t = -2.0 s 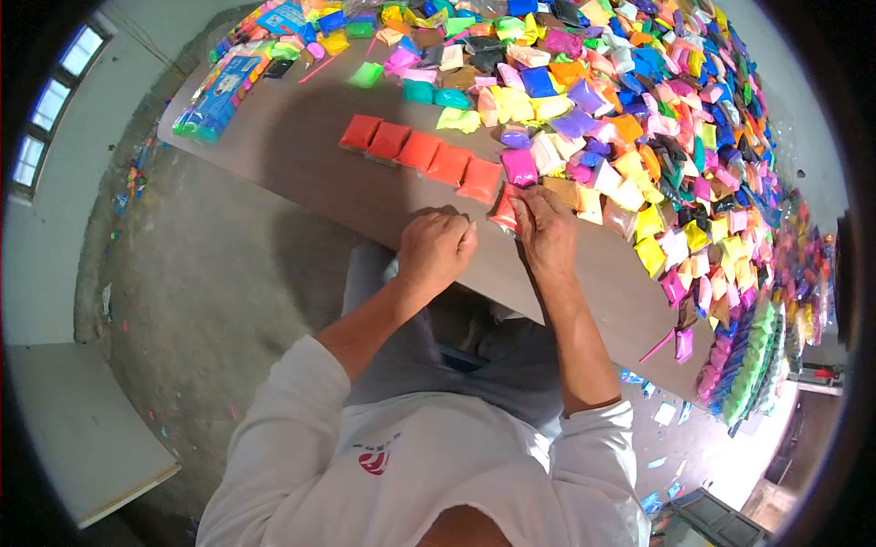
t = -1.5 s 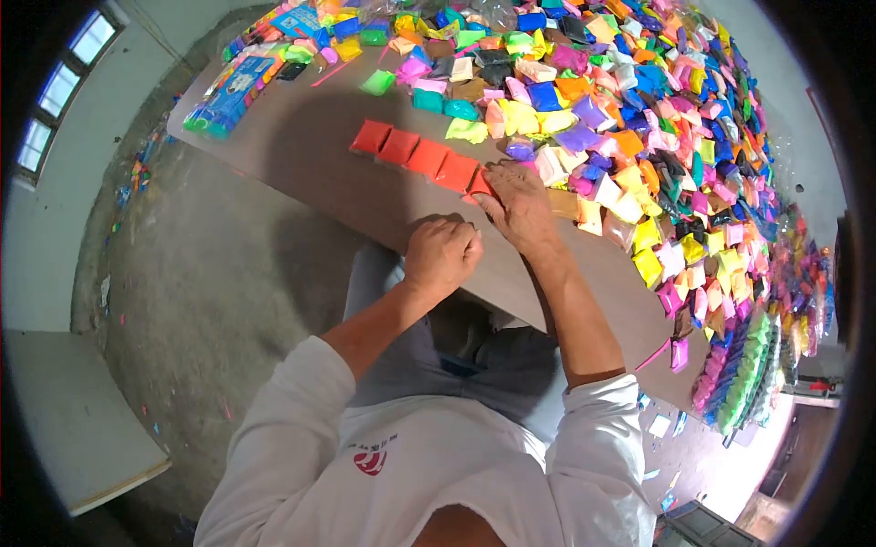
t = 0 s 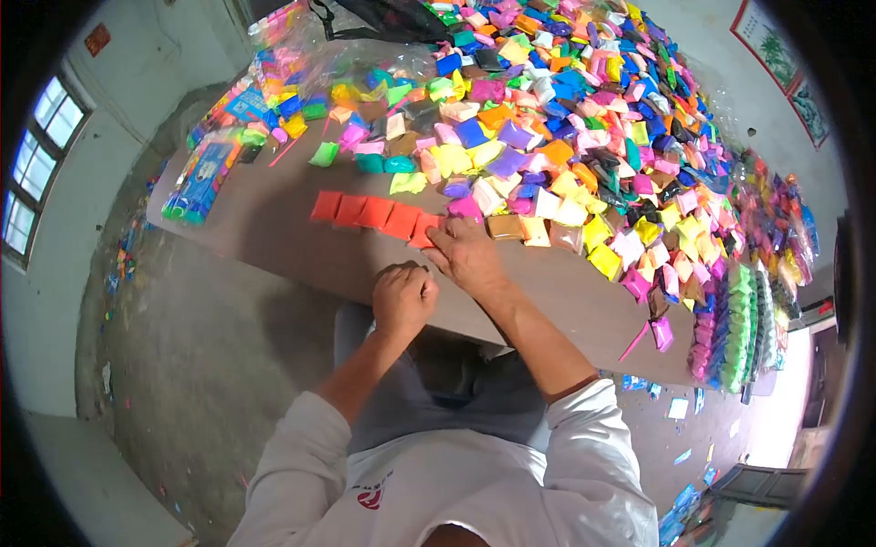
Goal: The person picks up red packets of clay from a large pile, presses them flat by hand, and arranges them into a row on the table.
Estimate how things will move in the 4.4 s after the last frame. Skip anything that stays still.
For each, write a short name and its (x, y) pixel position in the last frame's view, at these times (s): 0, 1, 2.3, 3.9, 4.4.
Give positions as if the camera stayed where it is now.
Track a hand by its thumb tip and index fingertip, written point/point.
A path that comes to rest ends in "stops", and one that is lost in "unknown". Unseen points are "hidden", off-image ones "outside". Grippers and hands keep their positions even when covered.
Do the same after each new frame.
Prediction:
right hand: (430, 254)/(433, 231) (456, 232)/(460, 236) (455, 239)/(456, 241) (687, 197)/(685, 195) (733, 198)/(734, 204)

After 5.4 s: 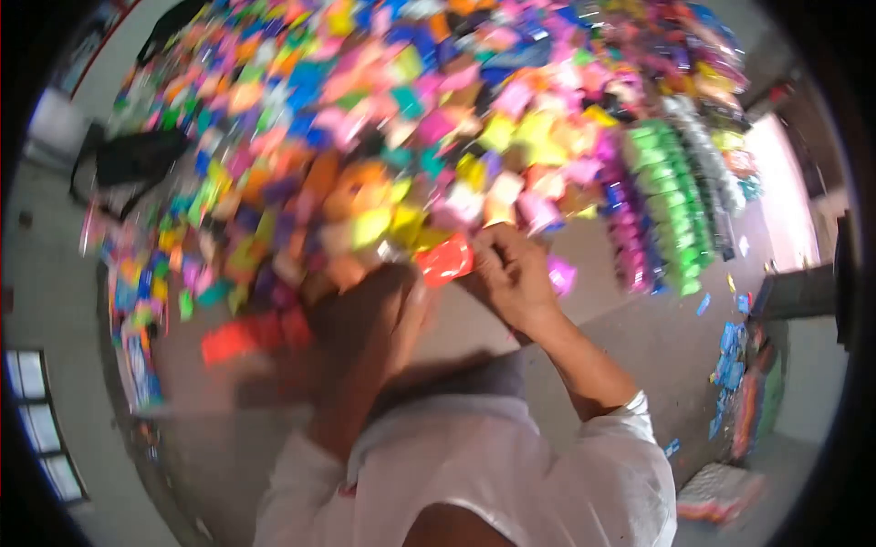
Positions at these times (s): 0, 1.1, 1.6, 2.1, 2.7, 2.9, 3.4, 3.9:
red clay packet: (445, 260) (361, 354) (361, 354) (366, 352) (369, 350) (364, 354) stops
left hand: (413, 289)/(421, 307) (351, 355)/(364, 349) (340, 351)/(365, 358) (347, 344)/(365, 360) (351, 350)/(367, 357) (340, 350)/(361, 353) (343, 355)/(357, 351) (350, 355)/(359, 349)
right hand: (474, 249)/(478, 254) (367, 353)/(368, 352) (370, 340)/(365, 350) (372, 367)/(366, 357) (375, 359)/(370, 354) (377, 363)/(367, 350) (381, 367)/(375, 340) (371, 363)/(369, 351)

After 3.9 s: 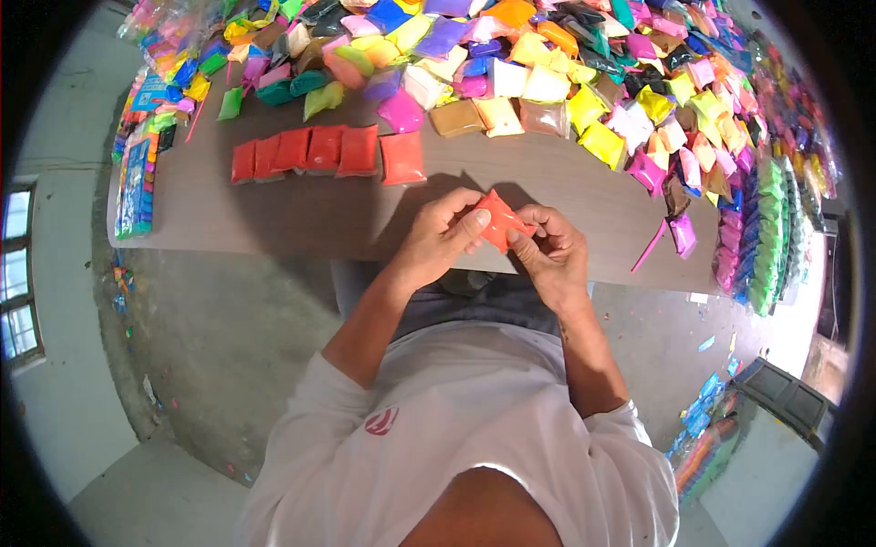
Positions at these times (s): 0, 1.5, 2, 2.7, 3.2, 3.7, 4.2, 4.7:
right hand: (509, 233)/(510, 219) (525, 230)/(518, 223) (501, 221)/(496, 216) (499, 219)/(495, 222) (507, 232)/(504, 229) (511, 235)/(507, 237) (501, 232)/(496, 231) (497, 224)/(491, 219)

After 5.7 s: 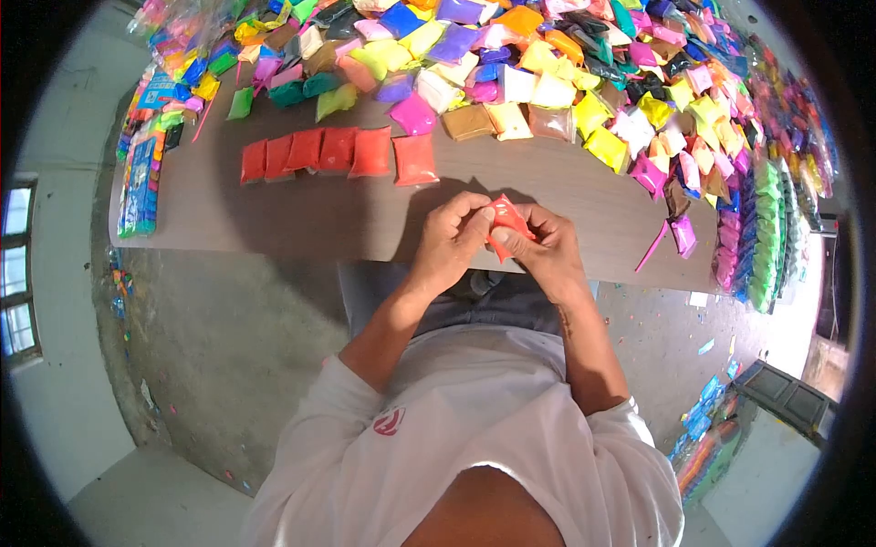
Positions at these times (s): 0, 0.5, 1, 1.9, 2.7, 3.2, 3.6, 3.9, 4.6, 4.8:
red clay packet: (508, 226) (512, 231) (514, 202) (500, 187) hidden hidden (455, 164) stops
left hand: (493, 216)/(496, 213) (495, 212)/(496, 211) (357, 174)/(359, 188) (372, 195)/(364, 205) (371, 196)/(363, 205) (370, 197)/(364, 201) (367, 201)/(361, 201) (366, 201)/(359, 202) (374, 209)/(368, 205) (369, 198)/(364, 208)
right hand: (507, 218)/(502, 215) (505, 241)/(502, 245) (520, 210)/(532, 177) (504, 218)/(492, 199) (421, 190)/(418, 160) (415, 186)/(414, 162) (352, 178)/(332, 139) (348, 180)/(333, 152) (335, 173)/(301, 154) (383, 148)/(378, 122)

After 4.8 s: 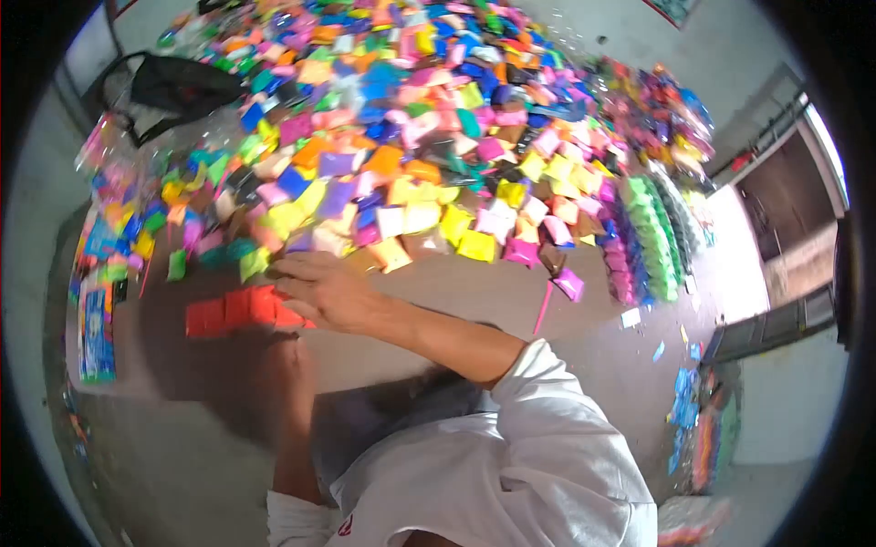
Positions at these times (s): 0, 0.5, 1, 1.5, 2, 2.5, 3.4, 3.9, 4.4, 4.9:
red clay packet: hidden hidden hidden hidden (622, 157) (451, 322) stops
left hand: (296, 344)/(293, 353) (296, 342)/(292, 354) (284, 351)/(281, 358) (290, 349)/(284, 354) (400, 335)/(390, 340) (450, 321)/(449, 321) (436, 326)/(437, 335) (442, 325)/(439, 337) stops
right hand: (296, 306)/(288, 286) (657, 135)/(653, 131) (636, 151)/(633, 150) (625, 155)/(629, 152) (630, 164)/(623, 144) (466, 313)/(459, 304) (453, 309)/(439, 308) (454, 304)/(443, 301) (450, 308)/(437, 306) (448, 314)/(437, 309)

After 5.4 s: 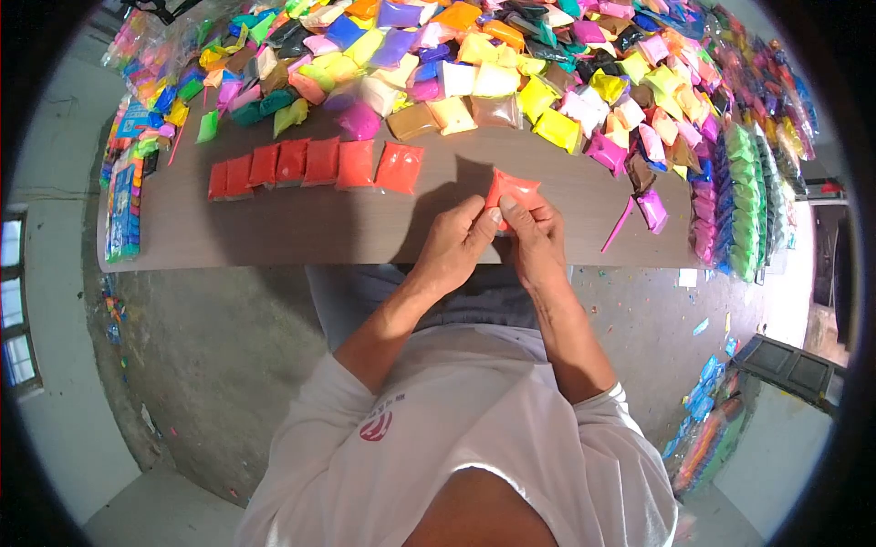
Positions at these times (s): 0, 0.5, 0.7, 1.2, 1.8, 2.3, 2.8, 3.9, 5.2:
red clay packet: (511, 198) (509, 196) (509, 197) (506, 193) (451, 179) (445, 168) stops
left hand: (496, 211)/(485, 223) (500, 210)/(492, 223) (499, 212)/(490, 224) (497, 210)/(487, 221) (347, 207)/(340, 232) (354, 206)/(347, 228) (370, 210)/(361, 229) (380, 205)/(375, 222) (435, 210)/(430, 211)
right hand: (508, 197)/(494, 192) (517, 191)/(494, 189) (520, 189)/(494, 189) (509, 202)/(494, 202) (451, 180)/(473, 150) (450, 189)/(452, 161) (453, 190)/(453, 168) outside (670, 13)/(654, 7)

